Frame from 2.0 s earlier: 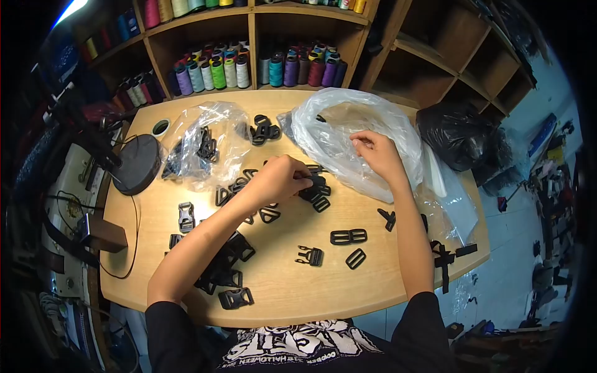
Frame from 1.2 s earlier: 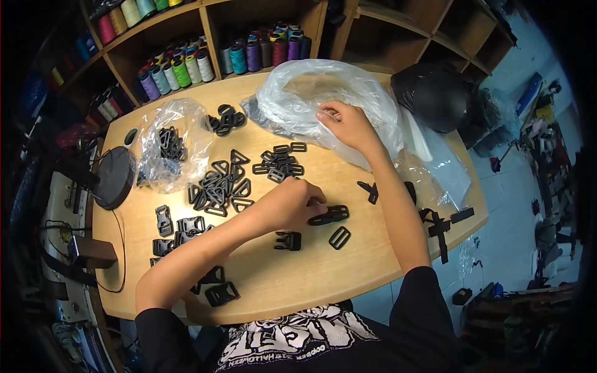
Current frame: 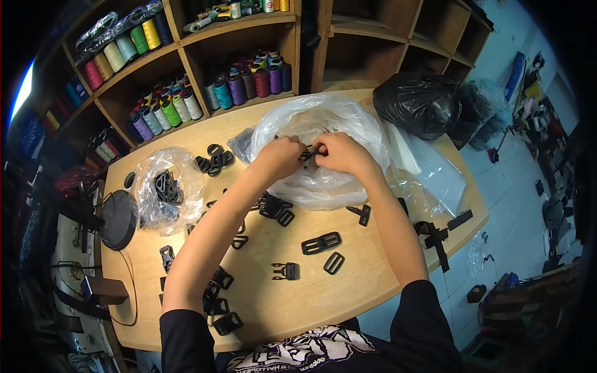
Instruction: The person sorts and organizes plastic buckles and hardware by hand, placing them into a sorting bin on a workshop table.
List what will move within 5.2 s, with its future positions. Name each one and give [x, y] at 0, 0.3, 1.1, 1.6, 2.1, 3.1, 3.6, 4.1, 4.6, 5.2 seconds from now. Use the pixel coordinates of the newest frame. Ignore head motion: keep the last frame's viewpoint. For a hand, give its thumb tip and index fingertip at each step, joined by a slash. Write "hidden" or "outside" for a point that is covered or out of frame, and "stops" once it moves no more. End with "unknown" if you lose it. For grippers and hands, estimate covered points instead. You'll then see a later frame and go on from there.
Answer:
black side-release buckle: [314, 152] [329, 143] [206, 273] [219, 275] stops
black triangular ring: [303, 155] [302, 149] [171, 189] [192, 205] [209, 206] hidden hidden hidden hidden hidden
handful of black triangular rings: hidden hidden hidden hidden hidden [233, 236] [241, 212] hidden hidden [211, 232]
left hand: [298, 158]/[302, 151] [296, 153]/[299, 146] [173, 202]/[171, 181] [185, 218]/[186, 201] [205, 212]/[206, 194] [142, 210]/[115, 194] [148, 214]/[131, 196] [144, 218]/[132, 202] stops
right hand: [319, 159]/[316, 150] [336, 135]/[334, 129] [207, 277]/[199, 263] [228, 247]/[227, 242] [226, 245]/[203, 220] [236, 254]/[237, 236] [237, 193]/[232, 206] [184, 276]/[169, 270] [190, 282]/[176, 279] [214, 247]/[208, 235]

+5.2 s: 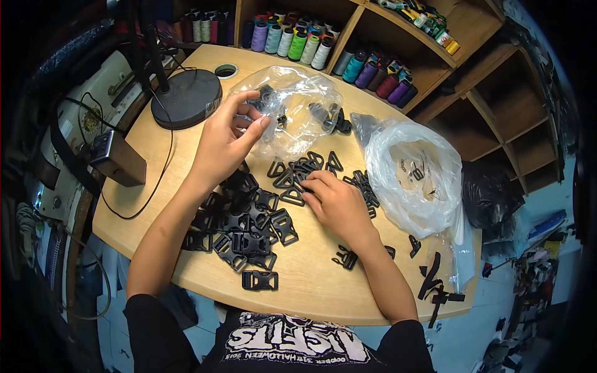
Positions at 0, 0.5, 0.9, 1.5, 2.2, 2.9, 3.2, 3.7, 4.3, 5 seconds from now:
clear plastic bag of black hardware: [287, 110] [289, 110] [288, 112] [289, 111] [289, 110] [288, 109] [287, 109] [286, 107] [282, 103] [281, 99]
handful of black triangular rings: [312, 184] [360, 177] [351, 194] [335, 190] [321, 188] [317, 172] [310, 186] [281, 172] [313, 141] hidden
right hand: [305, 199]/[306, 184] [368, 157]/[353, 158] [342, 174]/[333, 177] [322, 186]/[319, 183] [320, 153]/[306, 172] [318, 152]/[306, 159] [304, 162]/[295, 167] [269, 174]/[269, 165] [308, 116]/[300, 123] [302, 111]/[296, 111]

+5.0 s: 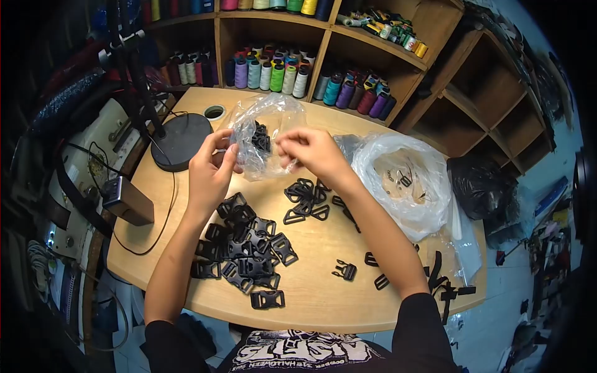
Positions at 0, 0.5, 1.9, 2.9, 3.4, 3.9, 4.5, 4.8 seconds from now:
handful of small black rings: hidden hidden [313, 180] [325, 182] [353, 173] [342, 183] [329, 190] [334, 190]
right hand: [283, 144]/[278, 145] [307, 215]/[301, 204] [308, 179]/[309, 175] [317, 184]/[327, 174] [356, 151]/[345, 160] [347, 154]/[326, 169] [324, 192]/[325, 175] [325, 194]/[329, 188]

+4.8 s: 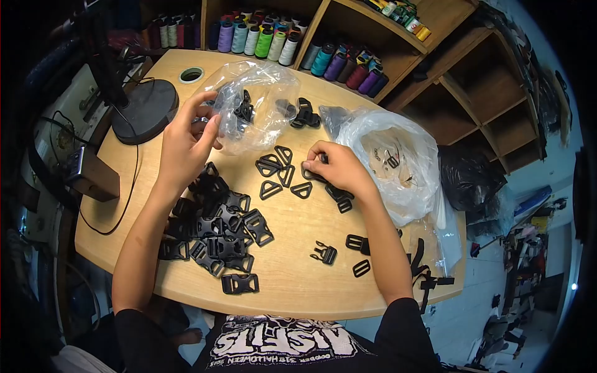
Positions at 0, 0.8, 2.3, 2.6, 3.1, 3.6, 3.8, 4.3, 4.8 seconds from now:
clear plastic bag of black hardware: [250, 105] [250, 106] [246, 103] [256, 106] [261, 108] [266, 107] [262, 107] [259, 104] [257, 104]
handful of small black rings: [317, 165] [349, 161] [246, 104] hidden hidden hidden hidden hidden hidden
small black strap slider: [393, 162] [393, 162] [393, 162] [393, 162] [392, 163] [398, 158] [407, 155] [393, 161] hidden
left hand: [217, 118]/[217, 95] [217, 119]/[217, 95] [219, 119]/[217, 94] [220, 119]/[218, 96] [221, 116]/[218, 95] [220, 115]/[218, 87] [212, 122]/[207, 94] [203, 118]/[198, 86] [197, 119]/[195, 85]
right hand: [307, 168]/[312, 161] [344, 145]/[336, 144] [259, 103]/[250, 101] [329, 137]/[321, 123] [391, 166]/[391, 158] [398, 164]/[396, 158] [409, 160]/[409, 156] [405, 164]/[398, 157] [375, 165]/[373, 160]

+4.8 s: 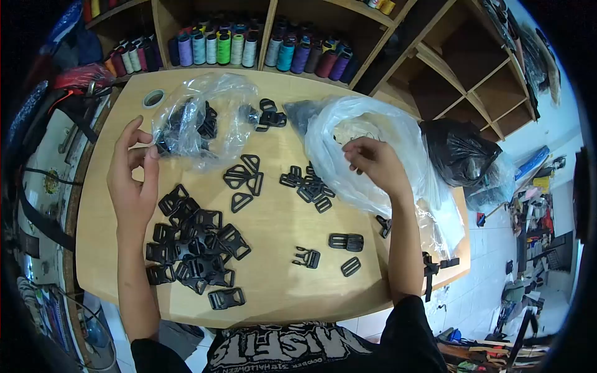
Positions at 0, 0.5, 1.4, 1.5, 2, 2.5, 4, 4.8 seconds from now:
black triangular ring: hidden hidden hidden hidden hidden hidden [335, 121] [354, 116]
right hand: [348, 157]/[346, 151] [342, 128]/[342, 121] [325, 114]/[326, 108] [325, 117]/[326, 109] [330, 127]/[328, 117] [334, 124]/[333, 118] [348, 123]/[343, 116] [360, 121]/[362, 118]

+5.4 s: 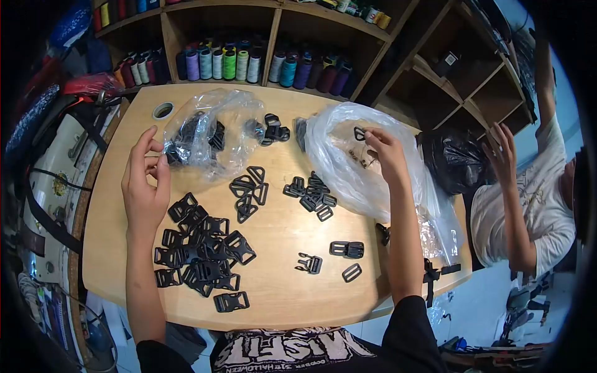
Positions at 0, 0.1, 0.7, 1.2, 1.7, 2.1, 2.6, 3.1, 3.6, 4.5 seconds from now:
black triangular ring: [360, 134] [364, 132] [276, 184] hidden hidden hidden hidden hidden hidden hidden
small black ladder-lock slider: hidden hidden hidden hidden [343, 165] [341, 160] [361, 150] hidden hidden hidden
right hand: [365, 135]/[362, 132] [371, 133]/[367, 132] [286, 178]/[282, 172] [331, 152]/[336, 145] [346, 188]/[345, 181] [341, 168]/[341, 155] [367, 150]/[363, 147] [325, 188]/[324, 183] [333, 152]/[328, 142] [342, 160]/[336, 150]

